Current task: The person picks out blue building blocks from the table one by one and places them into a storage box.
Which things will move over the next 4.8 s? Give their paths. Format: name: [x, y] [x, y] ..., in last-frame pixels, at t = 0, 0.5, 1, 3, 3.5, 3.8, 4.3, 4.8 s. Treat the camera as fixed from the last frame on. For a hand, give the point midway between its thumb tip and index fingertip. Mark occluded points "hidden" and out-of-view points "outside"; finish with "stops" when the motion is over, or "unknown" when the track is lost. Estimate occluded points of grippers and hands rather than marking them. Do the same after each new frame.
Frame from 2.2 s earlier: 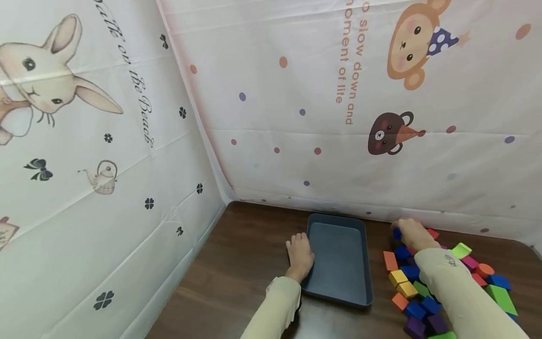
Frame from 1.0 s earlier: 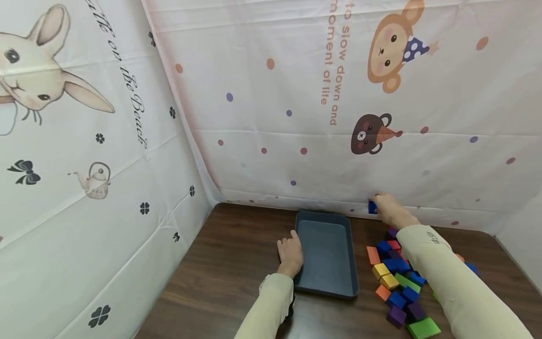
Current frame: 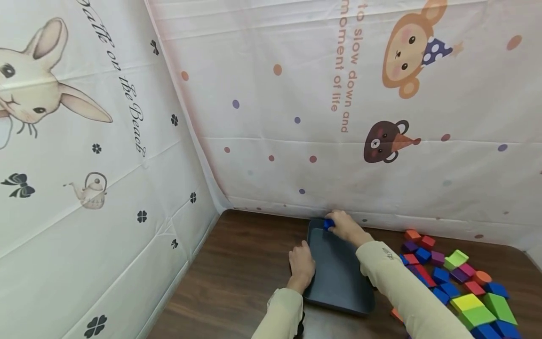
blue cube block: [328, 224] [319, 238] stops
blue cube block: [403, 261] [403, 261] [403, 261] [402, 245] [397, 229] [393, 225] [370, 221] [346, 219]
right hand: [330, 225] [322, 239] [319, 237] [407, 248] [402, 232] [398, 227] [373, 222] [349, 220]

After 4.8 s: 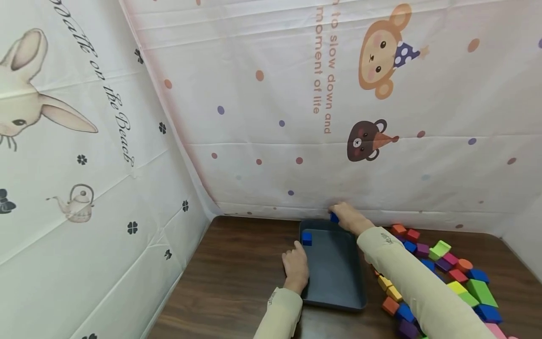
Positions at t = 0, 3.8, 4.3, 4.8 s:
blue cube block: [335, 218] [315, 240] stops
blue cube block: [410, 247] [416, 234] [390, 219] [358, 215]
right hand: [337, 219] [425, 235] [398, 219] [363, 216]

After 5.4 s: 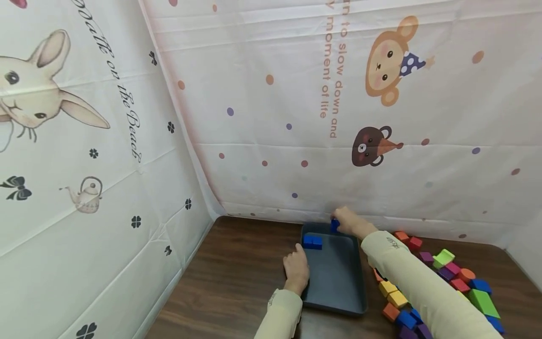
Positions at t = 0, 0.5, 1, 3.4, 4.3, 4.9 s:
blue cube block: [335, 225] [325, 239] [326, 243] stops
blue cube block: hidden [428, 274] [428, 274] [423, 250] [362, 229] [343, 235]
right hand: [339, 226] [330, 240] [330, 244] [428, 251] [366, 232] [346, 240]

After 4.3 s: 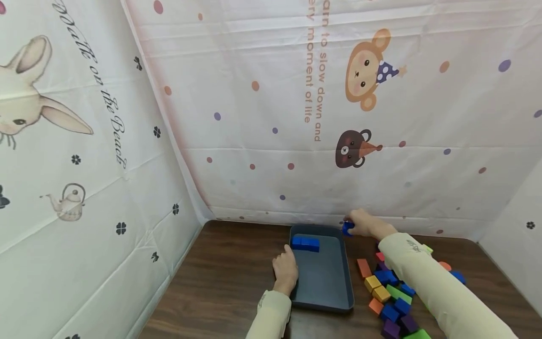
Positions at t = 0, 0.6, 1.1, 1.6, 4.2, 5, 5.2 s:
blue cube block: [347, 228] [330, 234] [324, 245] stops
blue cube block: [457, 277] [457, 277] [457, 277] [457, 277] [413, 226] [343, 224] [338, 229]
right hand: [351, 230] [332, 239] [327, 249] [325, 251] [422, 227] [349, 225] [341, 230]

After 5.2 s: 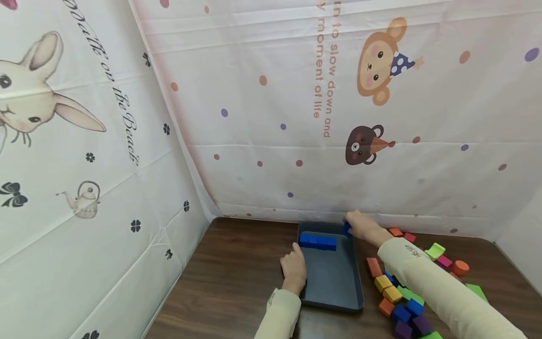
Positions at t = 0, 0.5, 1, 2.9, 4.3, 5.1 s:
blue cube block: [347, 228] [339, 239] [338, 243] stops
blue cube block: hidden hidden hidden [373, 243] [315, 246] [315, 254]
right hand: [350, 228] [343, 240] [342, 242] [374, 247] [316, 249] [328, 248]

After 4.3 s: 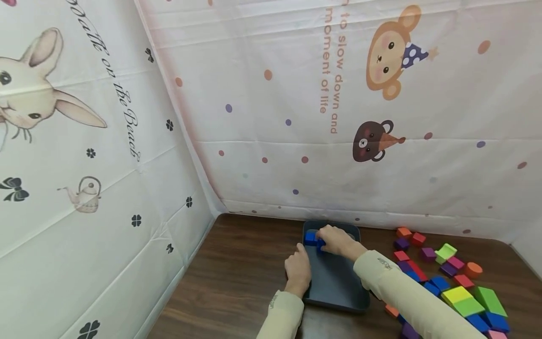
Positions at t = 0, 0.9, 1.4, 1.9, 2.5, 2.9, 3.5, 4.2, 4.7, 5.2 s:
blue cube block: [412, 276] [412, 276] [412, 276] [409, 274] [406, 271] [393, 247] [367, 237] [347, 237] [334, 249] [330, 253]
right hand: [321, 247] [334, 247] [398, 267] [415, 283] [412, 278] [396, 251] [370, 239] [349, 240] [337, 251] [333, 254]

